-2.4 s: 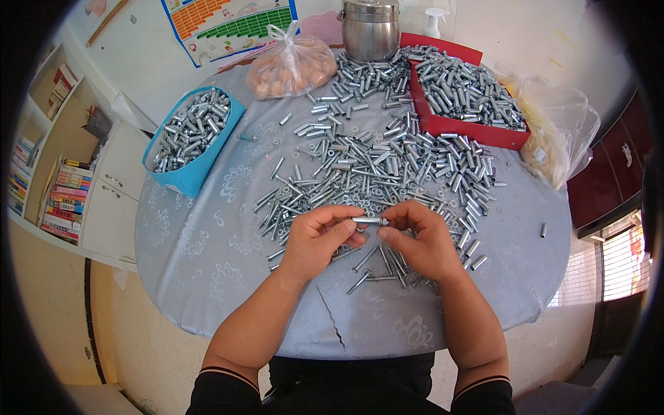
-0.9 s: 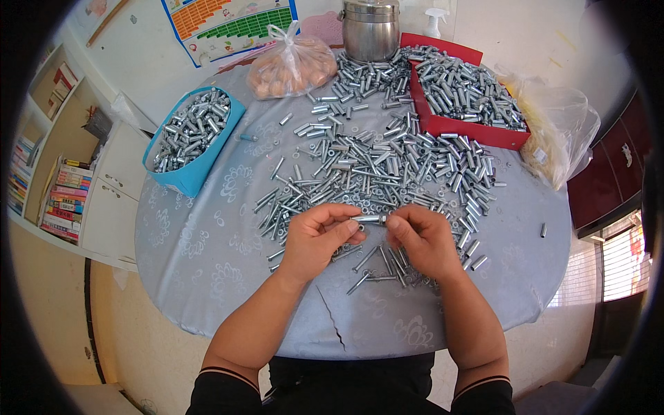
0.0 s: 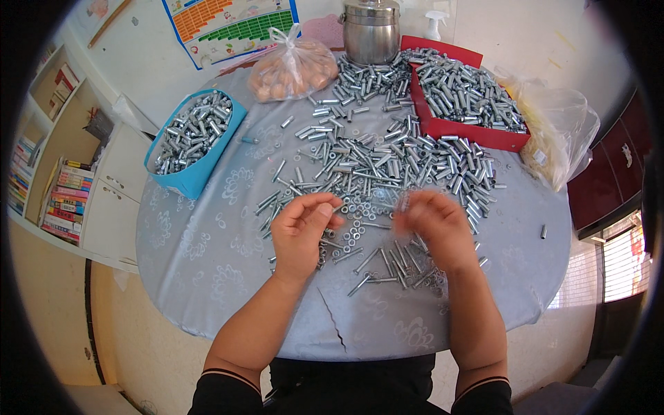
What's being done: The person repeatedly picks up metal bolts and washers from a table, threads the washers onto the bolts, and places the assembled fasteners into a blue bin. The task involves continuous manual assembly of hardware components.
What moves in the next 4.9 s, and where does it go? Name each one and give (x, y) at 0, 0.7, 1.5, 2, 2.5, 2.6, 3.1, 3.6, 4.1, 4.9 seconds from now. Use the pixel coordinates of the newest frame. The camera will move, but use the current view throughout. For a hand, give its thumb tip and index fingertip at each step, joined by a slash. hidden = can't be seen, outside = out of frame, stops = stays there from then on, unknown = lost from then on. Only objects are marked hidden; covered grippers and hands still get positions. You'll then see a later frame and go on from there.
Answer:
silver bolt: (376, 225) (376, 225) (370, 230) (345, 210) (351, 209) (354, 210) (367, 213) (362, 218) (367, 221) (353, 206)
silver metal sleeve: hidden hidden hidden hidden (426, 177) (416, 192) (399, 202) (374, 217) (369, 221) (355, 206)
left hand: (325, 206)/(331, 195) (357, 233)/(361, 217) (362, 233)/(361, 226) (345, 217)/(343, 214) (346, 217)/(350, 204) (347, 219)/(353, 206) (351, 224)/(359, 211) (355, 226)/(361, 211) (358, 230)/(362, 213) (345, 215)/(350, 203)
right hand: (412, 211)/(404, 202) (468, 180)/(449, 182) (479, 177)/(466, 177) (445, 192)/(440, 176) (430, 189)/(426, 172) (421, 196)/(419, 182) (409, 202)/(410, 195) (390, 221)/(389, 212) (387, 227)/(385, 218) (425, 197)/(421, 191)

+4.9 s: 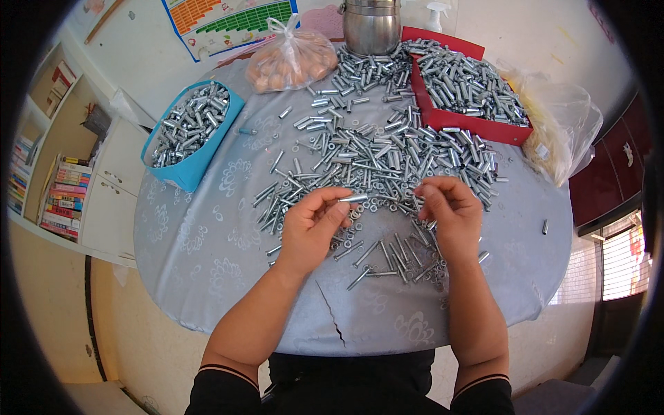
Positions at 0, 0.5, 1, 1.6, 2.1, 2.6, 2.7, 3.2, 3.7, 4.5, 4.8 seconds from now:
silver bolt: (354, 198) (349, 195) (350, 197) (353, 199) (360, 205) (369, 210) (369, 211) (373, 214) (360, 203) (365, 207) (368, 209)
silver metal sleeve: (355, 198) (349, 195) (350, 197) (353, 199) (360, 205) (368, 210) (368, 211) (371, 214) (360, 203) (364, 207) (367, 209)
small flat metal washer: hidden hidden hidden (390, 230) (390, 229) (387, 209) (389, 210) (384, 214) hidden hidden hidden
left hand: (345, 207)/(350, 195) (340, 204)/(343, 192) (341, 206)/(344, 194) (343, 208)/(346, 195) (349, 214)/(353, 199) (356, 219)/(359, 204) (356, 219)/(360, 205) (357, 221)/(363, 207) (348, 211)/(354, 198) (352, 215)/(358, 201) (355, 218)/(360, 203)
right hand: (427, 190)/(423, 184) (422, 208)/(421, 200) (429, 224)/(424, 223) (408, 225)/(404, 219) (395, 231)/(395, 225) (391, 216)/(393, 209) (391, 217)/(393, 208) (387, 223)/(390, 208) (392, 253)/(388, 243) (396, 211)/(395, 208) (393, 213)/(393, 209)

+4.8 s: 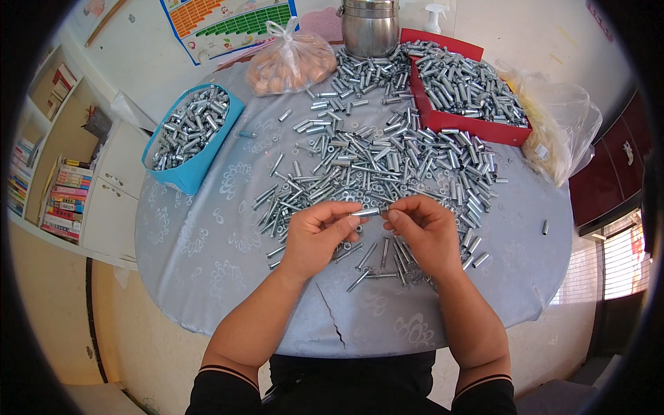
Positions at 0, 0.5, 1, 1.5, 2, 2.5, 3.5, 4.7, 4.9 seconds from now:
silver bolt: (367, 212) (369, 216) (365, 213) (353, 200) (355, 202) (357, 204) (368, 212) stops
silver metal sleeve: (366, 212) (369, 216) (364, 213) (353, 200) (355, 202) (357, 204) (366, 212) stops
left hand: (354, 220)/(359, 206) (357, 224)/(363, 211) (352, 220)/(358, 207) (342, 209)/(346, 195) unknown

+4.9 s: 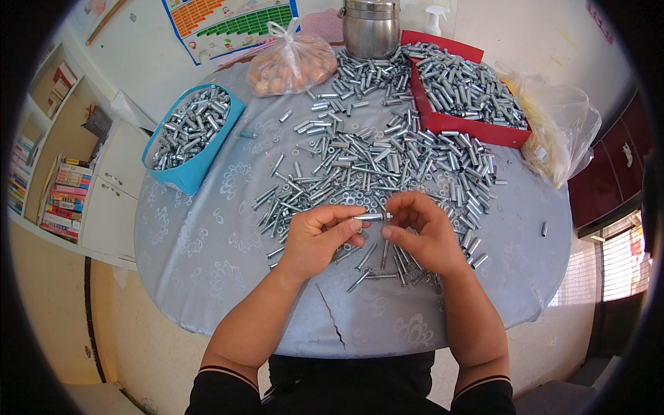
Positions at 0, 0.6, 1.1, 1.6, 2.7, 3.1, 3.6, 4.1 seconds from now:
silver bolt: (370, 216) (368, 216) (370, 232) (366, 218) hidden hidden hidden hidden
silver metal sleeve: (369, 216) (367, 216) (369, 232) (365, 218) hidden hidden hidden hidden
small hex nut: (388, 216) (384, 216) (387, 232) (381, 219) hidden hidden hidden hidden
silver bolt: hidden hidden hidden hidden hidden (328, 207) (336, 193) (336, 195)
left hand: (357, 224)/(363, 211) (354, 223)/(360, 210) (354, 243)/(361, 229) (351, 223)/(358, 211) (295, 187)/(298, 182) (323, 216)/(321, 205) (326, 203)/(323, 193) (329, 204)/(327, 195)
right hand: (388, 215)/(388, 211) (389, 216)/(387, 214) (392, 235)/(390, 223) (384, 228)/(381, 213) (440, 186)/(429, 185) (459, 180)/(449, 179) (498, 177)/(487, 173) (456, 188)/(461, 181)

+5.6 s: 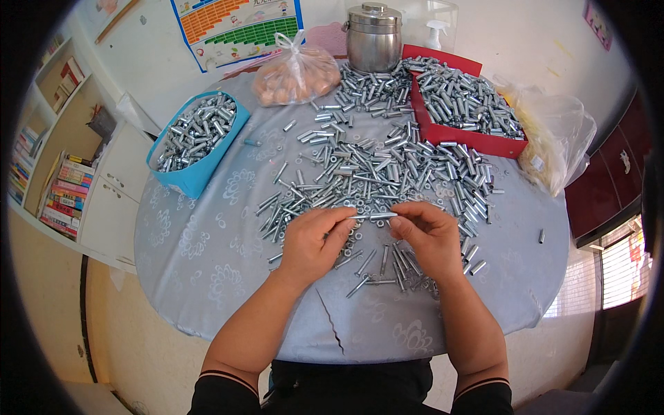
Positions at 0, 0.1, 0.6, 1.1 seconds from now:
silver bolt: (361, 217) (358, 220) (364, 224) (334, 197)
silver metal sleeve: (384, 216) (380, 218) (367, 224) (335, 197)
left hand: (350, 226)/(353, 211) (353, 229)/(356, 211) (359, 233)/(361, 215) (329, 205)/(330, 192)
right hand: (395, 223)/(394, 211) (391, 225)/(391, 213) (384, 231)/(381, 218) (399, 246)/(395, 238)

